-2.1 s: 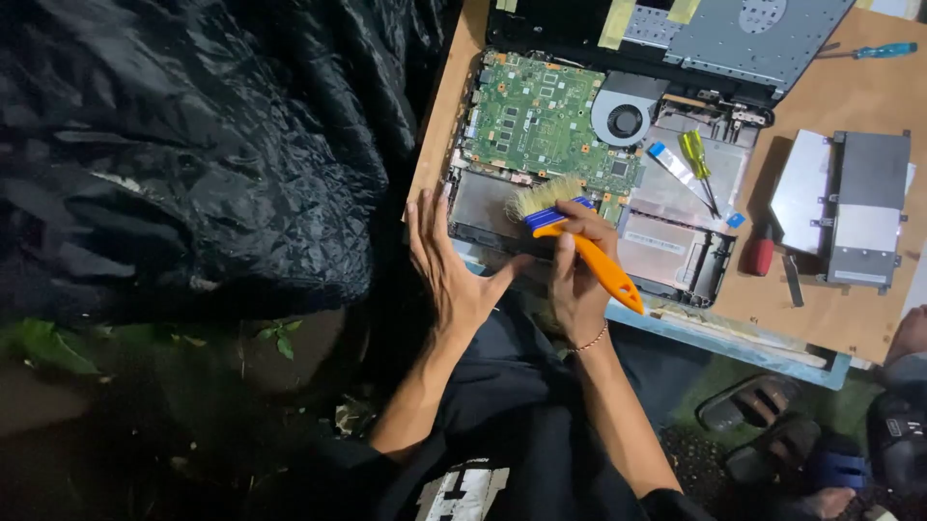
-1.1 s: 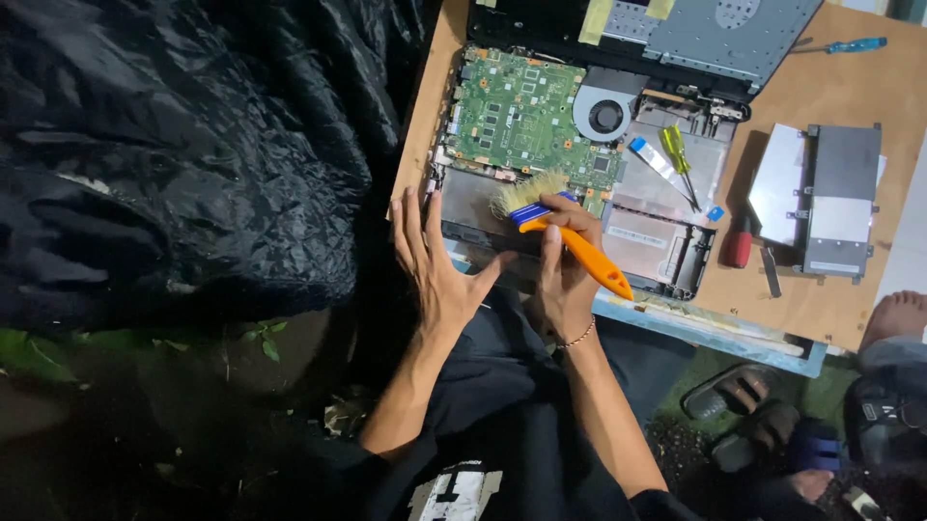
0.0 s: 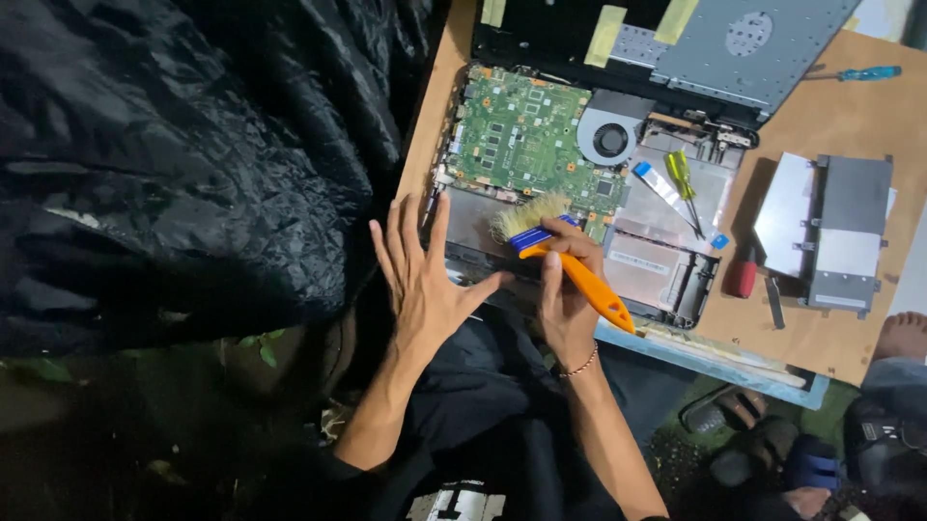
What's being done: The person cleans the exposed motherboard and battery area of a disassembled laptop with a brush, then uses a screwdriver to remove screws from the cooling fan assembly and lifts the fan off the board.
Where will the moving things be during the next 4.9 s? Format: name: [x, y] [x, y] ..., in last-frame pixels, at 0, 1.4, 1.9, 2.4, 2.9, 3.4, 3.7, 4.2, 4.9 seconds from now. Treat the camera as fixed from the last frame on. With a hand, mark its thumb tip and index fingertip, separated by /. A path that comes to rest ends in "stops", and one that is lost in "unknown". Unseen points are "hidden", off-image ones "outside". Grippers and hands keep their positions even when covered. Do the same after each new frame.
orange-handled paintbrush: [559, 253] [549, 256] [502, 252] [615, 313] [713, 285] [681, 300] [615, 278] [575, 287] [606, 293]
left hand: [508, 276]/[444, 193] [509, 277]/[440, 174] [496, 268]/[447, 174] [508, 281]/[455, 171] stops
right hand: [552, 251]/[552, 246] [540, 253]/[543, 251] [478, 265]/[485, 256] [596, 311]/[598, 292] [691, 280]/[718, 263] [655, 295]/[676, 291] [599, 282]/[599, 272] [570, 286]/[576, 276] [596, 291]/[600, 278]

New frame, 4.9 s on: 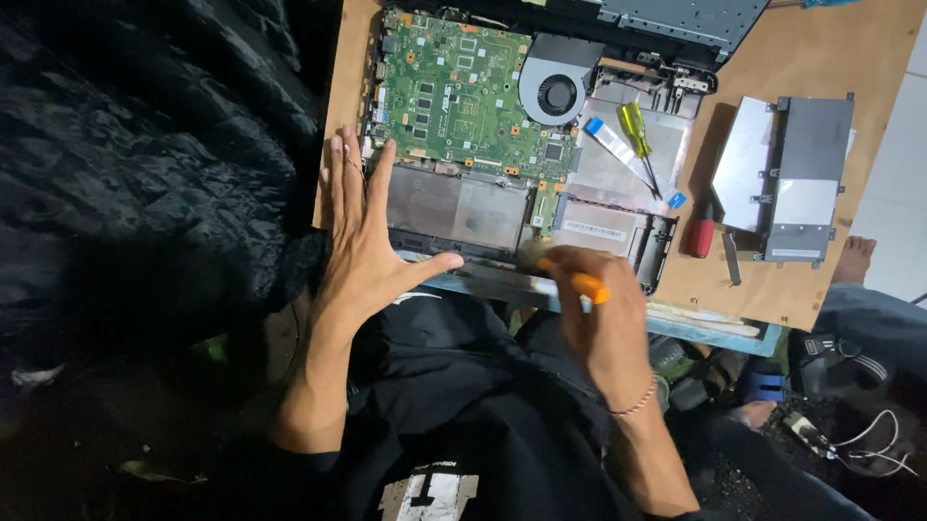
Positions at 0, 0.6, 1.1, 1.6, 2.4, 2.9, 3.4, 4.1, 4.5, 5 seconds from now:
orange-handled paintbrush: [565, 272] [685, 217] [694, 244] [770, 270] [707, 261] [716, 268] [722, 266] [722, 244] [726, 248] [721, 255]
left hand: [463, 255]/[388, 140] [462, 255]/[389, 140] [461, 254]/[390, 139] [459, 254]/[389, 140] [460, 252]/[393, 137] [461, 252]/[392, 137] [460, 252]/[392, 136] [459, 253]/[392, 138] [461, 254]/[388, 145] [496, 259]/[528, 224]
right hand: [555, 269]/[558, 256] [658, 198]/[668, 192] [666, 234]/[673, 226] [754, 250]/[771, 253] [670, 259]/[706, 226] [688, 279]/[713, 258] [695, 275]/[719, 257] [689, 244]/[716, 232] [693, 249]/[719, 232] [692, 259]/[717, 237]

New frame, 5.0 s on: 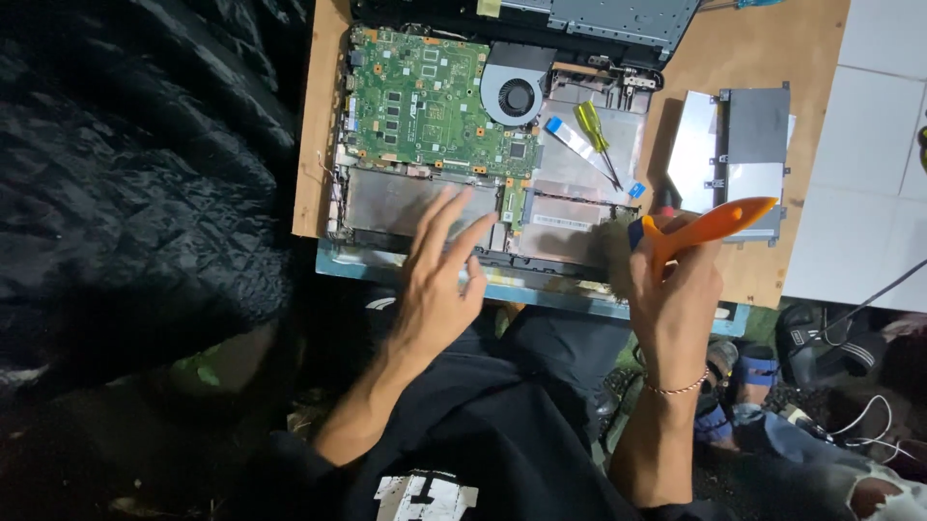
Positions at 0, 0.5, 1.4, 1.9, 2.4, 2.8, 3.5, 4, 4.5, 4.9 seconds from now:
orange-handled paintbrush: [676, 237] [704, 256] [693, 236] [687, 221] [660, 267] [629, 272] [533, 272] [487, 260] [470, 243] [375, 227]
left hand: [468, 256]/[495, 220] [484, 248]/[507, 216] [486, 248]/[500, 225] [486, 248]/[501, 223] [488, 247]/[497, 232] [506, 258]/[498, 254] [504, 268]/[507, 235] [421, 270]/[411, 255] [409, 276]/[403, 262] [416, 279]/[409, 273]
right hand: [651, 244]/[671, 220] [672, 254]/[692, 239] [663, 249]/[684, 228] [661, 223]/[678, 207] [635, 282]/[649, 268] [624, 281]/[621, 271] [537, 280]/[531, 283] [498, 273]/[488, 269] [477, 252]/[468, 248] [384, 240]/[386, 235]

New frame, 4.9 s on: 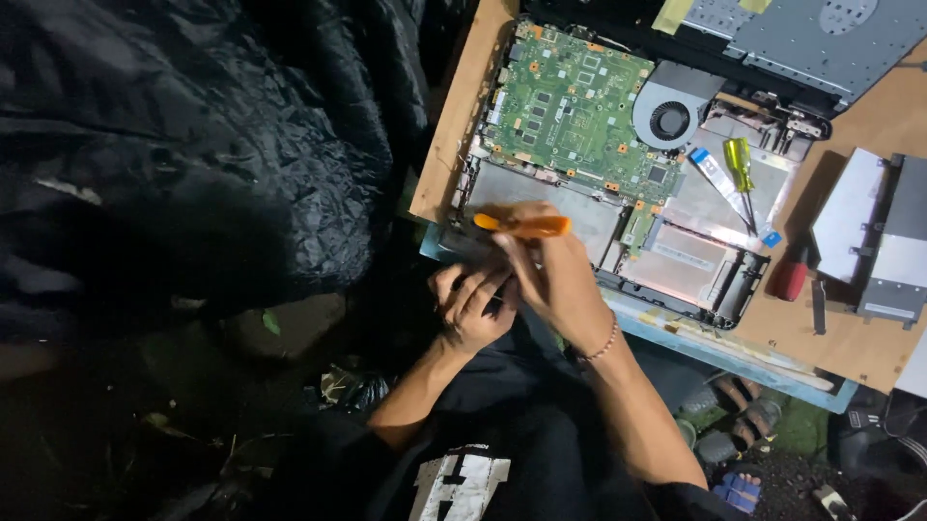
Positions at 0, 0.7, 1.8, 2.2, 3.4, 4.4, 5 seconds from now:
orange-handled paintbrush: [504, 224] [438, 226] [747, 258] [862, 273] [906, 240] stops
green motherboard with cooling fan: [582, 116] [582, 116] [582, 116] [582, 116] [582, 116] [589, 116] [643, 65]
left hand: [514, 280]/[511, 273] [511, 273]/[510, 268] [517, 252]/[520, 251] [520, 241]/[528, 241] [529, 220]/[537, 218] [592, 205]/[694, 58] [630, 172]/outside
right hand: [502, 237]/[506, 232] [449, 232]/[445, 228] [738, 243]/[808, 212] [866, 272]/[910, 236] [679, 186]/[703, 173] [712, 190]/[705, 177] [774, 217]/[735, 173]

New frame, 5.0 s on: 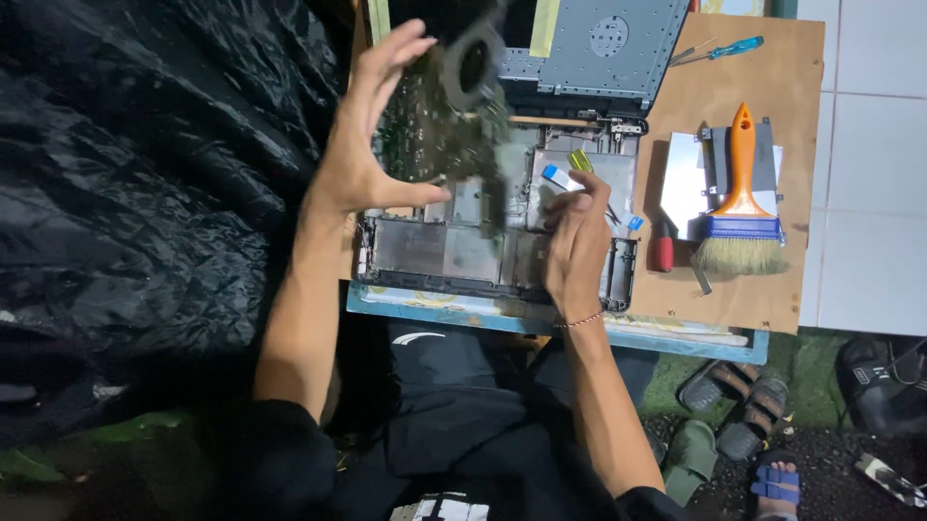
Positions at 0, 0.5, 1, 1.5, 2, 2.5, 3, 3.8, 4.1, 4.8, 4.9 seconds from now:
green motherboard with cooling fan: [452, 116] [423, 175] [453, 172] [473, 198] [478, 196] [485, 203] [488, 205] [490, 211] stops
yellow-handled screwdriver: [587, 171] [587, 171] [587, 171] [587, 171] [587, 171] [587, 171] [587, 171] [587, 171] [576, 171] [546, 159] [539, 172]
left hand: [450, 196]/[410, 32] [441, 254]/[436, 173] [440, 254]/[436, 244] [386, 243]/[406, 212] [378, 226]/[397, 197] [419, 220]/[405, 208] [500, 160]/[496, 137] [522, 186]/[493, 162] stops
right hand: [582, 202]/[566, 176] [590, 201]/[555, 180] [542, 198]/[570, 165] [560, 196]/[579, 158] [559, 192]/[578, 155] [560, 195]/[577, 161] [558, 196]/[580, 166] [598, 187]/[608, 178] [590, 194]/[597, 190] [540, 181]/[551, 171] [528, 187]/[543, 171]

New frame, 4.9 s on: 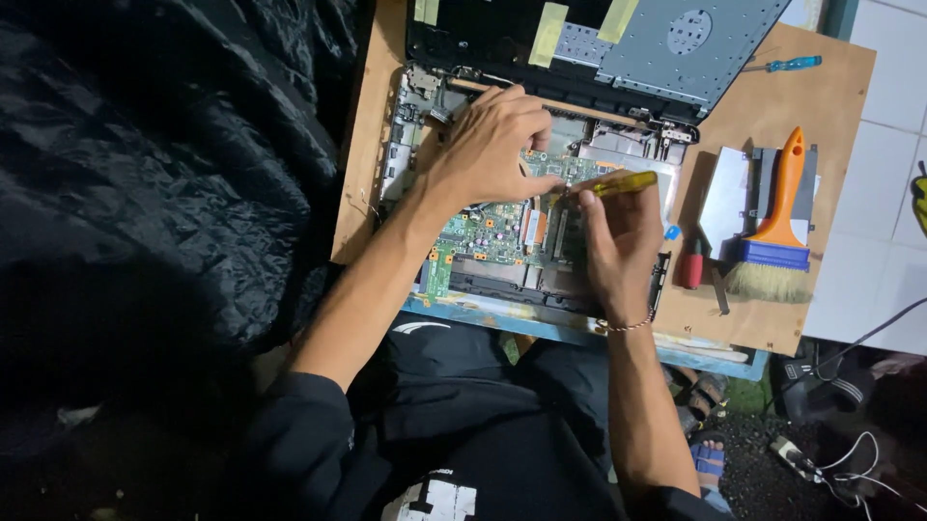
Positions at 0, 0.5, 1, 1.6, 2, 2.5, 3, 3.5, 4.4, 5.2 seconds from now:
yellow-handled screwdriver: [611, 185] [607, 191] [579, 193] [578, 186] [568, 191] [573, 194] [560, 194] [569, 194] [564, 195] [575, 196]
left hand: [557, 181]/[536, 156] [560, 185]/[534, 156] [566, 193]/[533, 154] stops
right hand: [584, 195]/[602, 178] [581, 197]/[590, 184] [560, 203]/[574, 188] [560, 191]/[586, 185] [577, 200]/[579, 190] [544, 194]/[573, 182] [570, 194]/[569, 181] [563, 212]/[572, 184] [564, 194]/[563, 176] [578, 197]/[568, 180]

